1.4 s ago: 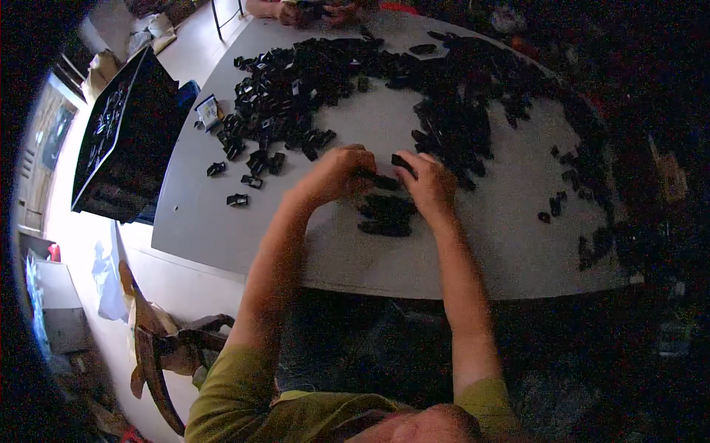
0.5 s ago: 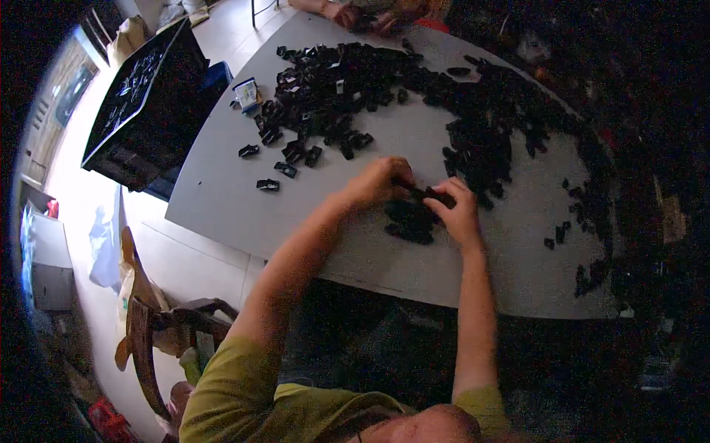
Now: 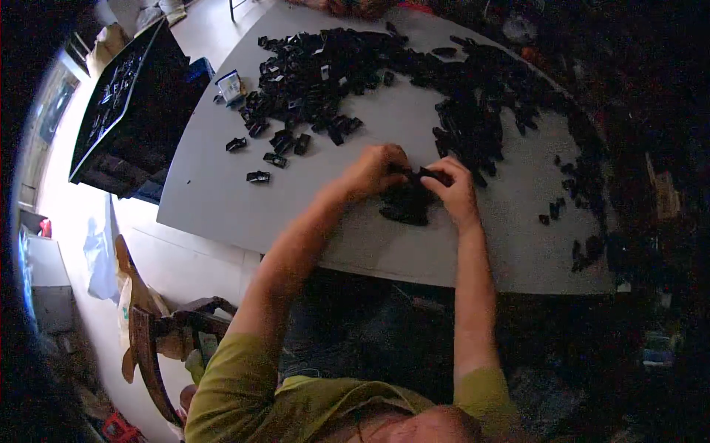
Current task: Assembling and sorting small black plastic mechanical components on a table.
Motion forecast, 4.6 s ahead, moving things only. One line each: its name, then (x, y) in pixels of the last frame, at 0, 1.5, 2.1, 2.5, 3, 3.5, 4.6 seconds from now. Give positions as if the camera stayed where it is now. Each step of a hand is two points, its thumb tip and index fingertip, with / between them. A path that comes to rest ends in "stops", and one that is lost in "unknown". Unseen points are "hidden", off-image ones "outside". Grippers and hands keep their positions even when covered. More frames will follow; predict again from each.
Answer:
small black plastic clip: hidden hidden (435, 155) (446, 164) (440, 164) (443, 177) hidden
long black plastic part: hidden hidden hidden hidden (397, 135) (411, 167) hidden
left hand: (401, 182)/(405, 169) (396, 179)/(400, 167) (326, 113)/(322, 108) (341, 113)/(337, 109) (389, 135)/(388, 121) (397, 164)/(402, 156) (393, 137)/(393, 134)
right hand: (422, 179)/(429, 171) (417, 182)/(420, 165) (434, 159)/(436, 144) (435, 164)/(441, 150) (430, 163)/(438, 155) (430, 178)/(436, 163) (355, 320)/(350, 284)

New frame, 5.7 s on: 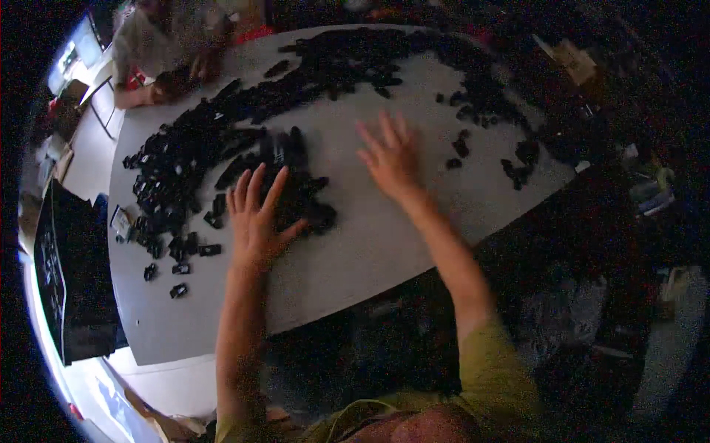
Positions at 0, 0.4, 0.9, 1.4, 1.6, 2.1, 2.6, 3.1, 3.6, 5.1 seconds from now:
bunch of long black plastic parts: (291, 199) (288, 201) (283, 199) (242, 245) (226, 256) (234, 257) (234, 257) (234, 257) (234, 257) hidden
bunch of small black plastic clips: (519, 164) (517, 163) (430, 149) (306, 235) (300, 234) stops
small black plastic clip: hidden hidden hidden hidden (326, 272) (356, 246) (374, 238) (349, 303) hidden hidden
long black plastic part: hidden hidden hidden hidden hidden hidden (326, 274) (316, 306) hidden hidden
long black plastic part: hidden hidden hidden hidden hidden hidden hidden (247, 278) (247, 278) (293, 308)
left hand: (293, 221)/(281, 170) (298, 222)/(273, 178) (330, 219)/(323, 182) (273, 252)/(274, 232) (256, 259)/(256, 241) (318, 211)/(324, 198) (315, 281)/(320, 265) (303, 316)/(299, 300) (283, 304)/(274, 287) (286, 315)/(281, 304)
right hand: (358, 152)/(358, 123) (518, 149)/(529, 144) (418, 131)/(417, 121) (295, 201)/(292, 184) (318, 205)/(314, 184) (355, 253)/(350, 235) (381, 237)/(368, 228) (343, 307)/(333, 292) (324, 275)/(317, 259) (326, 300)/(320, 283)

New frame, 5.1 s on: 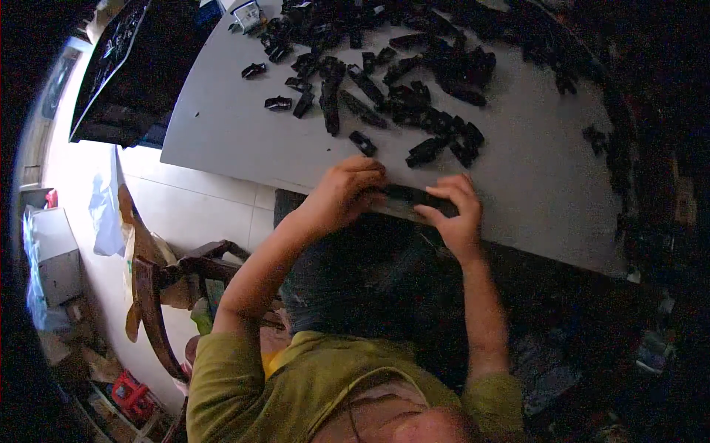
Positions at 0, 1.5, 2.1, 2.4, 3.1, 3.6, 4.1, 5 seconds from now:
long black plastic part: hidden (376, 180) (385, 193) (384, 193) (383, 200) hidden hidden hidden
small black plastic clip: hidden (425, 198) (422, 206) (420, 204) (411, 207) hidden hidden hidden
long black plastic part: (363, 110) (363, 110) (363, 110) (363, 110) (363, 110) (390, 137) (391, 188) hidden
small black plastic clip: hidden hidden hidden hidden hidden (444, 157) (430, 205) hidden
long black plastic part: (366, 85) (366, 85) (366, 85) (366, 85) (366, 85) (366, 85) (366, 85) (403, 174)
left hand: (377, 198)/(382, 184) (355, 192)/(361, 170) (361, 200)/(369, 184) (363, 201)/(372, 184) (373, 205)/(380, 188) (367, 147)/(379, 128) (374, 189)/(379, 175) (375, 181)/(383, 169)
right hand: (419, 210)/(431, 191) (417, 200)/(425, 184) (407, 208)/(406, 183) (404, 205)/(402, 180) (400, 210)/(400, 186) (433, 151)/(453, 146) (411, 204)/(416, 185) (422, 187)/(428, 170)

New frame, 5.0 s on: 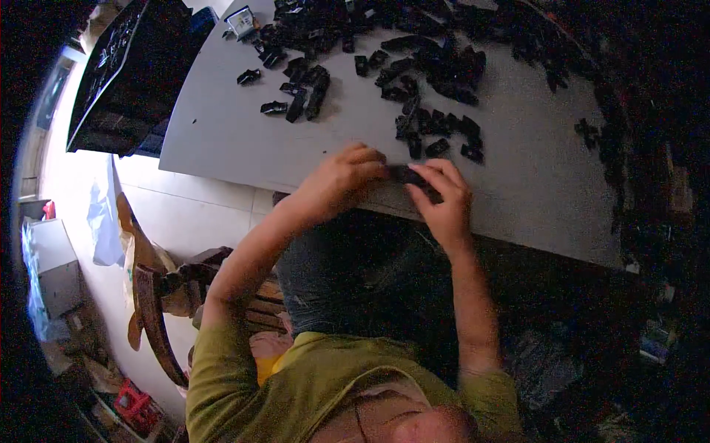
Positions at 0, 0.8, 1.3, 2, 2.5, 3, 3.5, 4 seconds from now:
long black plastic part: (408, 114) (402, 108) (392, 181) hidden hidden hidden hidden hidden
small black plastic clip: (437, 147) (439, 148) (425, 197) hidden hidden hidden hidden hidden
long black plastic part: (317, 96) (317, 96) (317, 96) (317, 96) (377, 174) (386, 180) stops
small black plastic clip: (415, 146) (415, 146) (415, 146) (415, 146) (409, 181) (420, 193) hidden hidden
small black plastic clip: hidden hidden hidden hidden (423, 126) (423, 126) (420, 117) (438, 178)
left hand: (370, 182)/(377, 170) (400, 125)/(396, 104) (368, 172)/(379, 160) (350, 139)/(350, 121) (367, 181)/(376, 167) (369, 186)/(376, 171) (388, 81)/(386, 66) (353, 145)/(364, 128)
right hand: (415, 185)/(421, 168) (447, 155)/(443, 138) (413, 198)/(421, 181) (412, 163)/(420, 141) (408, 181)/(407, 163) (409, 195)/(412, 174) (412, 128)/(424, 107) (432, 177)/(442, 163)

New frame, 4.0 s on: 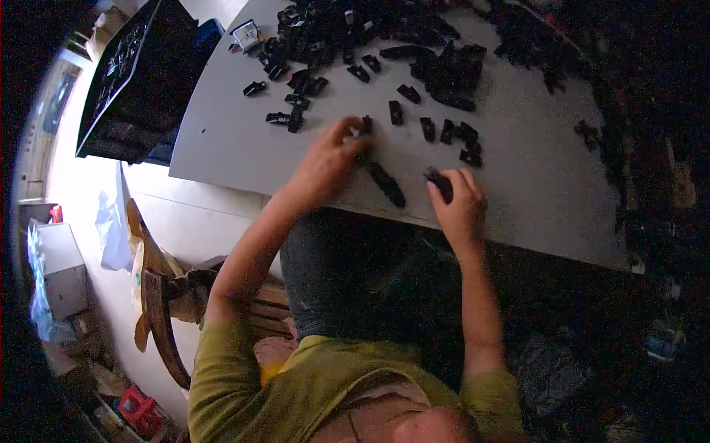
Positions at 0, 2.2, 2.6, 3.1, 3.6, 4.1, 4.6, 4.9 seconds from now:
long black plastic part: hidden (449, 113) (415, 171) (411, 171) hidden hidden hidden hidden
small black plastic clip: hidden (467, 161) (444, 172) (433, 179) hidden hidden hidden hidden
small black plastic clip: hidden hidden (409, 94) (409, 94) (455, 131) (497, 172) (471, 178) (468, 181)
long black plastic part: hidden hidden hidden hidden hidden hidden (420, 188) (438, 200)
left hand: (356, 153)/(366, 137) (437, 109)/(441, 103) (408, 178)/(416, 163) (405, 182)/(412, 169) (424, 81)/(431, 58) (417, 121)/(434, 106) (411, 196)/(412, 183) (413, 190)/(416, 171)
right hand: (433, 184)/(443, 169) (461, 156)/(467, 149) (434, 176)/(437, 159) (423, 189)/(424, 169) (414, 135)/(413, 119) (499, 177)/(496, 161) (463, 180)/(462, 174) (459, 180)/(465, 174)

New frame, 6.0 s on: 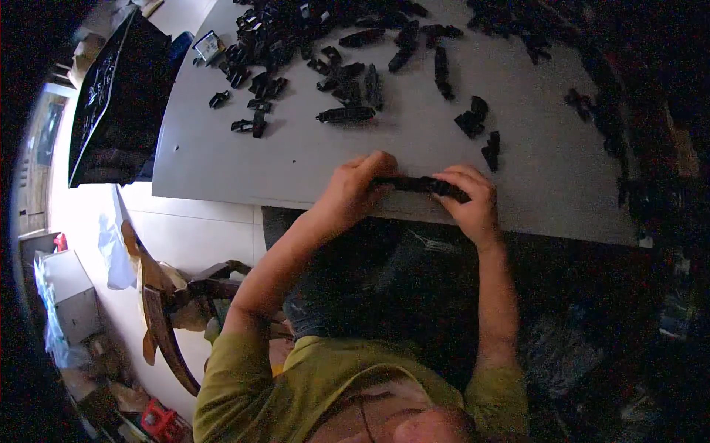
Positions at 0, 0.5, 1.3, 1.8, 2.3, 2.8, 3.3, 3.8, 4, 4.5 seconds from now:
small black plastic clip: (453, 192) (428, 195) (413, 176) (403, 170) hidden hidden hidden hidden hidden hidden
long black plastic part: (345, 114) (344, 113) (376, 167) (374, 163) (382, 188) stops
small black plastic clip: hidden hidden (492, 141) (492, 141) (490, 153) (471, 115) hidden hidden hidden (551, 137)
left hand: (386, 190)/(392, 170) (335, 127)/(335, 105) (367, 175)/(371, 159) (372, 172)/(379, 154) (88, 229)/(75, 196) (316, 148)/(317, 126) (453, 256)/(472, 269) (451, 279)/(468, 289) (448, 278)/(467, 292) (394, 263)/(390, 256)
right hand: (435, 197)/(438, 175) (406, 205)/(409, 182) (402, 179)/(401, 155) (392, 175)/(390, 151) (493, 157)/(505, 140) (489, 116)/(472, 101) unknown

